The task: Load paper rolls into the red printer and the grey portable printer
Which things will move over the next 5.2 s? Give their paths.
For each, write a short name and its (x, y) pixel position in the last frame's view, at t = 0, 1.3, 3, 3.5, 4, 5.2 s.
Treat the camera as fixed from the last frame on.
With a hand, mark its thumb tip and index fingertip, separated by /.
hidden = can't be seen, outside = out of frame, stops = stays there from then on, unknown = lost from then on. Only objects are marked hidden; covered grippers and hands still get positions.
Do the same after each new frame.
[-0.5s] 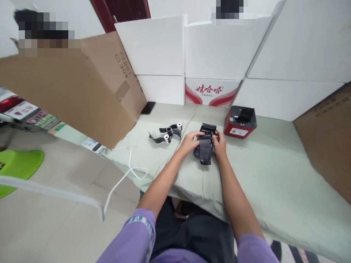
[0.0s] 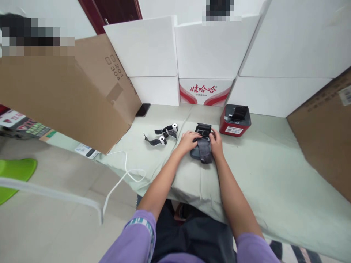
grey portable printer: (202, 144) (200, 149) hidden (231, 148) (246, 154) (246, 154)
red printer: (235, 121) (235, 121) (235, 121) (235, 121) (235, 121) (196, 139)
left hand: (196, 142)/(202, 138) (194, 146)/(198, 141) (185, 146)/(190, 134) (185, 147)/(189, 135) (188, 148)/(194, 139) (186, 136)/(189, 134)
right hand: (210, 134)/(210, 129) (205, 142)/(204, 134) unknown

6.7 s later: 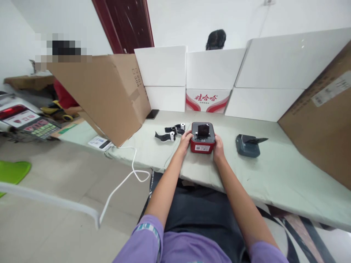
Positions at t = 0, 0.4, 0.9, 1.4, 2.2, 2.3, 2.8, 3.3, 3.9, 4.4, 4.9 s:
black paper roll with streaked tail: hidden hidden hidden hidden hidden hidden (204, 130) (165, 133) (165, 144) stops
right hand: (216, 136)/(211, 133) (216, 137)/(213, 134) (218, 136)/(213, 135) (217, 133)/(212, 132) (206, 133)/(201, 134) (204, 135)/(202, 135) (203, 134)/(202, 132) (164, 133)/(163, 127) (163, 135)/(167, 134) (165, 143)/(164, 140) (180, 124)/(178, 123)

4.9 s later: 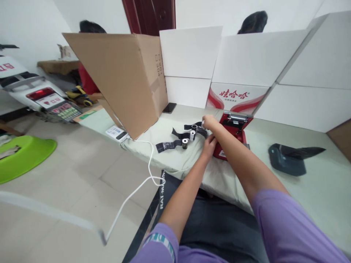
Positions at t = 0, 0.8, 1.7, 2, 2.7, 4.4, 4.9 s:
red printer: (233, 137) (232, 143) (232, 142) (231, 144) (233, 144) (279, 124) (278, 127)
white paper roll with black tail: (204, 124) (231, 134) (230, 138) hidden hidden hidden hidden
left hand: (220, 135)/(221, 135) (220, 136)/(221, 132) (219, 136)/(220, 131) (219, 136)/(219, 132) (231, 136)/(234, 137) (285, 133)/(272, 113) (287, 169)/(276, 142)
right hand: (202, 122)/(200, 121) (233, 135)/(227, 131) (242, 115)/(236, 114) (240, 125)/(236, 133) (248, 130)/(240, 127) (283, 136)/(283, 124) (304, 146)/(292, 148)

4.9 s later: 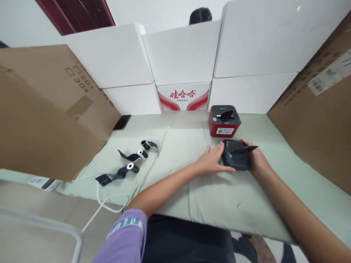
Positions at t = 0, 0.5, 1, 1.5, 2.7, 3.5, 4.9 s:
grey portable printer: (236, 156) (185, 158) (184, 158) (185, 157) (183, 157) (183, 149) (181, 152)
black paper roll with smooth tail: hidden hidden hidden hidden (190, 139) (155, 134) (153, 136)
white paper roll with black tail: (141, 153) (141, 153) (141, 153) (141, 153) (141, 153) (141, 153) (182, 152)
left hand: (234, 166)/(223, 138) (187, 175)/(181, 144) (185, 175)/(181, 149) (186, 175)/(182, 151) (186, 174)/(182, 152) (184, 172)/(182, 159) (184, 172)/(182, 151)
right hand: (245, 138)/(238, 139) (195, 144)/(193, 139) (202, 146)/(199, 145) (202, 145)/(201, 145) (191, 141)/(191, 136) (155, 136)/(156, 130) (178, 158)/(181, 142)

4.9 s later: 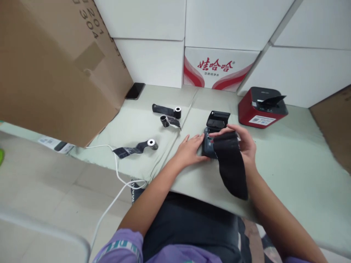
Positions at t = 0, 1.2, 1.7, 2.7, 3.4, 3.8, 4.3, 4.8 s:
grey portable printer: (214, 137) (216, 139) (215, 138) (215, 143) (216, 143) (216, 144) (215, 145) (214, 142)
white paper roll with black tail: (226, 138) (242, 129) (216, 134) hidden hidden hidden hidden hidden
left hand: (209, 158)/(207, 136) (209, 159)/(207, 137) (204, 157)/(205, 135) (205, 157)/(205, 135) (211, 154)/(217, 155) (208, 157)/(215, 134) (208, 158)/(204, 129) (204, 140)/(199, 126)
right hand: (224, 144)/(227, 126) (244, 130)/(233, 126) (217, 132)/(216, 128) (224, 133)/(224, 125) (221, 134)/(219, 126) (220, 136)/(218, 125) (221, 151)/(221, 135) (202, 151)/(223, 134)

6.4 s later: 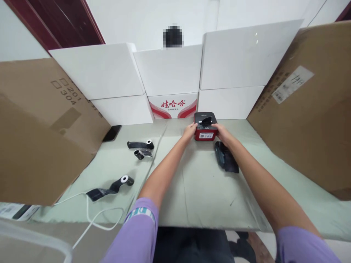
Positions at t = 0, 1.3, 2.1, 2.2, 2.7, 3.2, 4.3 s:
red printer: (205, 126) (181, 152) (184, 150) (182, 150) (182, 150) (182, 150) (177, 153)
black paper roll with streaked tail: (126, 180) (126, 180) (126, 180) (126, 180) (127, 181) (128, 182) (158, 160)
white paper roll with black tail: hidden (180, 150) (172, 139) (152, 141) (129, 167) stops
right hand: (211, 125)/(209, 124) (194, 138)/(190, 137) (193, 138)/(189, 138) (192, 138)/(189, 138) (192, 138)/(190, 138) (193, 138)/(190, 139) (176, 152)/(173, 145)

